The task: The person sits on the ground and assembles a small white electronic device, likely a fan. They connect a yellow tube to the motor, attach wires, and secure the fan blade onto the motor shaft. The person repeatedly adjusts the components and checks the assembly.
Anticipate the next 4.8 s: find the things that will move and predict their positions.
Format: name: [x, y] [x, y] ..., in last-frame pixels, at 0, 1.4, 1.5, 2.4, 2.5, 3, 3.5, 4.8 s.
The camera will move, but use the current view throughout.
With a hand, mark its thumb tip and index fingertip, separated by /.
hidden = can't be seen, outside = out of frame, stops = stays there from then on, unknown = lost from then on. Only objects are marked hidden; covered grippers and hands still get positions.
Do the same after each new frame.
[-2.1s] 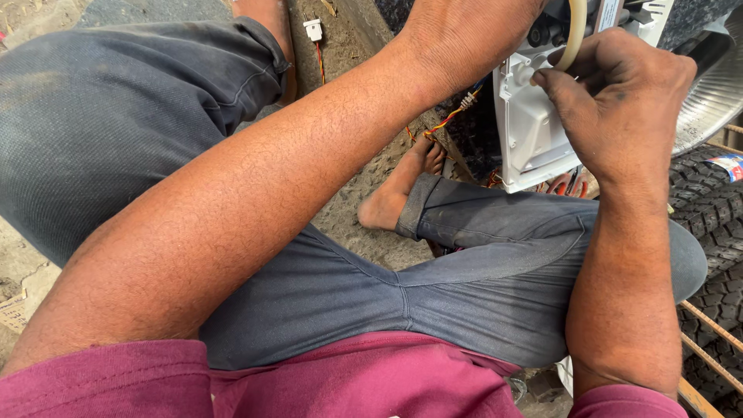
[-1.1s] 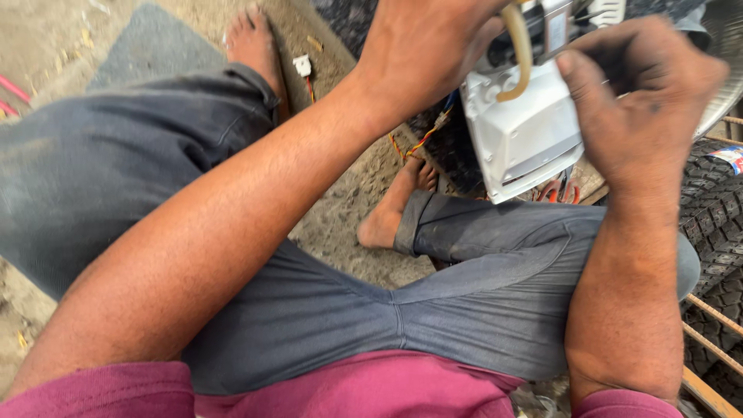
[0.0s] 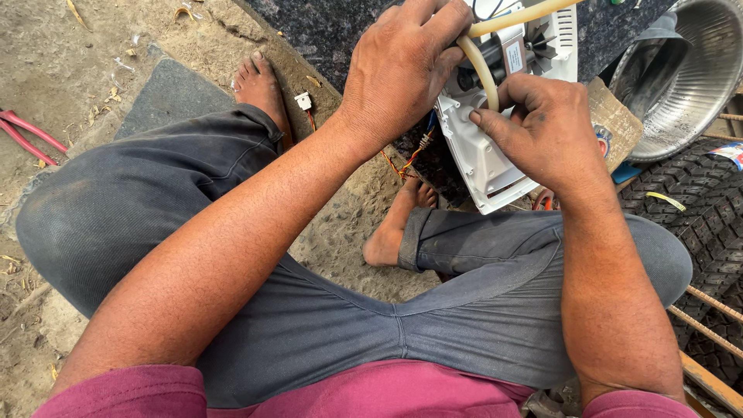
white plastic device housing: [488, 116] [501, 114] [499, 113] [501, 107] [499, 106] [493, 112] [486, 119] hidden
yellow rubber tube: [484, 72] [535, 62] [546, 60] [561, 69] [546, 75] [511, 67] [500, 63] [488, 76]
left hand: [459, 56]/[457, 25] [463, 65]/[463, 9] [463, 65]/[463, 9] [458, 54]/[455, 12] [458, 55]/[455, 15] [455, 46]/[459, 15] [464, 55]/[469, 18] unknown
right hand: [476, 115]/[496, 108] [513, 89]/[522, 85] [515, 86]/[529, 84] [522, 86]/[528, 85] [516, 94]/[526, 90] [502, 92]/[518, 65] [500, 76]/[507, 60] [497, 108]/[501, 99]

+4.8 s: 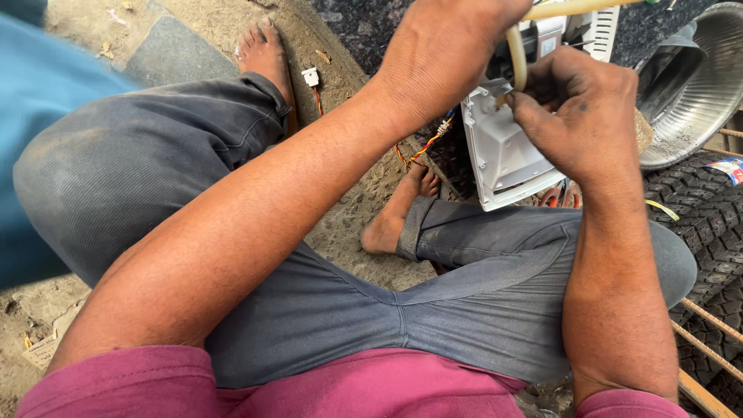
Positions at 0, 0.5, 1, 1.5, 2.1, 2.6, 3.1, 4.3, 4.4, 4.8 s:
white plastic device housing: hidden hidden hidden [552, 102] [563, 104] [560, 105] [531, 107] [523, 109] [525, 109] [531, 111]
motor with black fan, yellow coil and attached hose: hidden hidden hidden [551, 86] [554, 89] [550, 82] [533, 77] stops
yellow rubber tube: [518, 60] [520, 64] [519, 88] [534, 113] [533, 144] [547, 131] [546, 116] [552, 115] [561, 113] [657, 85]
right hand: [523, 96]/[529, 86] [520, 102]/[530, 93] [517, 126]/[534, 119] [532, 149]/[545, 141] [537, 147]/[548, 148] [538, 145]/[554, 143] [510, 138]/[521, 123] [519, 119]/[523, 123] [525, 114]/[527, 121] [634, 79]/[626, 78]

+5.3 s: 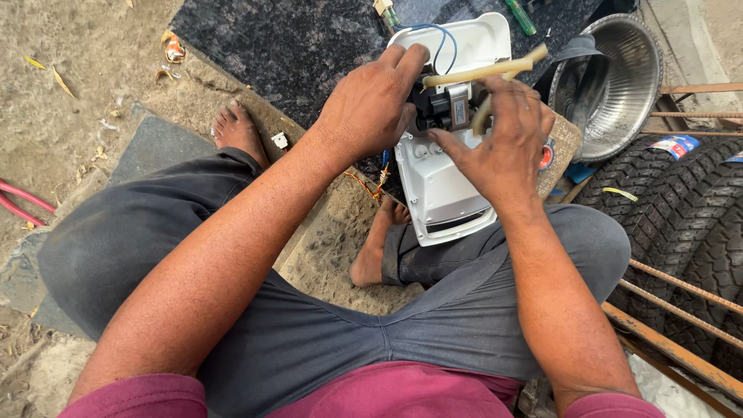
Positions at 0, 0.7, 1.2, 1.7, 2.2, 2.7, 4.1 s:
white plastic device housing: [450, 139] [442, 155] [444, 156] [445, 151] [439, 157] hidden [450, 156]
motor with black fan, yellow coil and attached hose: [450, 107] [448, 104] [446, 100] [458, 101] [462, 107] [478, 108] [436, 85]
yellow rubber tube: [499, 84] [500, 58] [497, 56] [510, 55] [513, 55] [527, 60] [512, 71]
left hand: [401, 110]/[414, 55] [398, 104]/[422, 60] [395, 98]/[420, 68] [399, 91]/[411, 74] [400, 91]/[446, 29] unknown
right hand: [434, 135]/[484, 80] [423, 123]/[481, 69] [418, 116]/[478, 73] [433, 123]/[483, 95] [436, 129]/[484, 93] [451, 140]/[496, 90] [463, 119]/[481, 76]

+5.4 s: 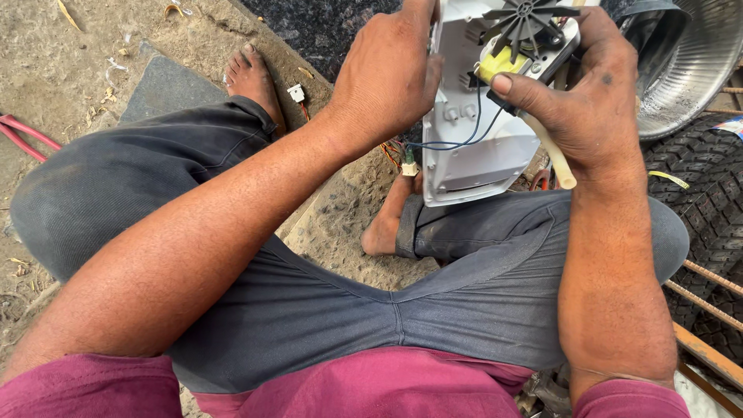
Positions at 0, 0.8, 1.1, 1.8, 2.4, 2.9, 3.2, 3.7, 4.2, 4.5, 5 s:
white plastic device housing: [482, 116] [473, 120] [472, 121] [468, 143] stops
motor with black fan, yellow coil and attached hose: [525, 58] [529, 54] [539, 47] [538, 43] [545, 49] [532, 72] [521, 78] [512, 82] [521, 87] [539, 57] [521, 76]
yellow rubber tube: [562, 79] [536, 108] [536, 99] hidden hidden [554, 12] [539, 15] hidden hidden hidden [623, 57]
left hand: [436, 59]/[428, 11] [441, 74]/[429, 25] [450, 58]/[434, 20] [500, 89]/[482, 16] [497, 97]/[478, 18] [499, 97]/[503, 31] [503, 77]/[502, 51] [495, 61]/[496, 65] [483, 28]/[504, 119] [496, 27]/[499, 90] [510, 79]/[502, 76]
right hand: [495, 87]/[532, 26] [522, 59]/[530, 27] [549, 59]/[552, 12] [555, 88]/[565, 13] [707, 67]/[584, 39] [659, 64]/[564, 58] [641, 55]/[544, 62] [630, 40]/[545, 48] [534, 150]/[548, 45] [551, 105]/[573, 35] [659, 48]/[620, 37]

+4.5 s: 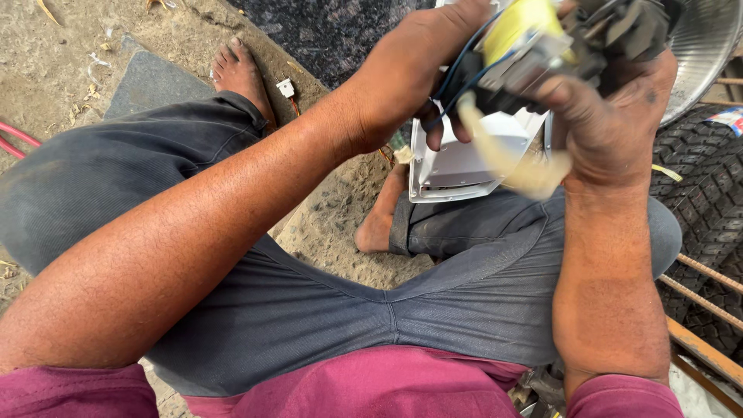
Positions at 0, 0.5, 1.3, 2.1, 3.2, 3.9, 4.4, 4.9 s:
white plastic device housing: [464, 151] [464, 151] [464, 151] [464, 151] [481, 95] [482, 112] [462, 120] [467, 110]
motor with black fan, yellow coil and attached hose: [534, 49] [515, 69] [496, 153] [535, 53] [559, 67] [491, 63] [507, 55] [519, 48]
yellow rubber tube: hidden [620, 49] [519, 86] [591, 82] [610, 25] [547, 5] [553, 6] [559, 7]
left hand: [489, 17]/[493, 83] [505, 71]/[495, 69] [525, 146]/[490, 152] [540, 80]/[520, 8] [442, 64]/[438, 36] [438, 30]/outside [494, 4]/outside outside
right hand: [546, 98]/[569, 26] [657, 38]/[617, 28] [502, 173]/[508, 105] [543, 112]/[578, 43] [516, 109]/[574, 46] [482, 106]/[522, 21] unknown

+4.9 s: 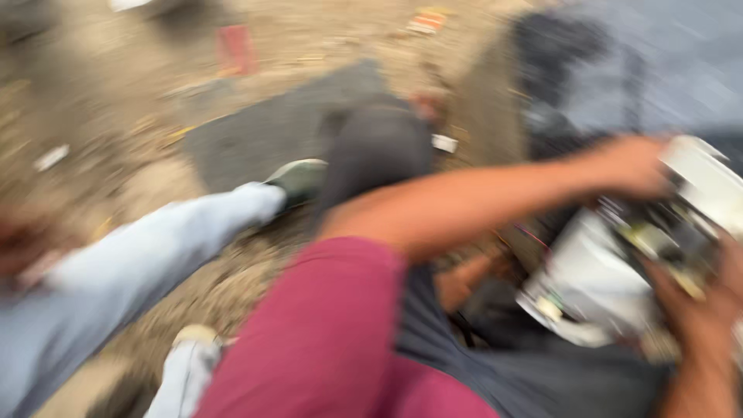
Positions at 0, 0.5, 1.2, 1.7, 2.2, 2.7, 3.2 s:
white plastic device housing: [615, 255] [631, 255] [637, 256] [633, 255] [642, 258] stops
yellow rubber tube: [735, 234] [738, 237] [736, 241] [742, 238] outside outside outside
left hand: [676, 184]/[677, 149] [647, 180]/[697, 146] [635, 182]/[683, 140] [638, 192]/[696, 129] [657, 197]/[698, 139] [637, 223]/[683, 145] [645, 219]/[698, 141]
right hand: [641, 262]/[707, 240] [647, 263]/[717, 234] [640, 265]/[712, 236] [642, 266]/[720, 230] [690, 309]/outside outside outside

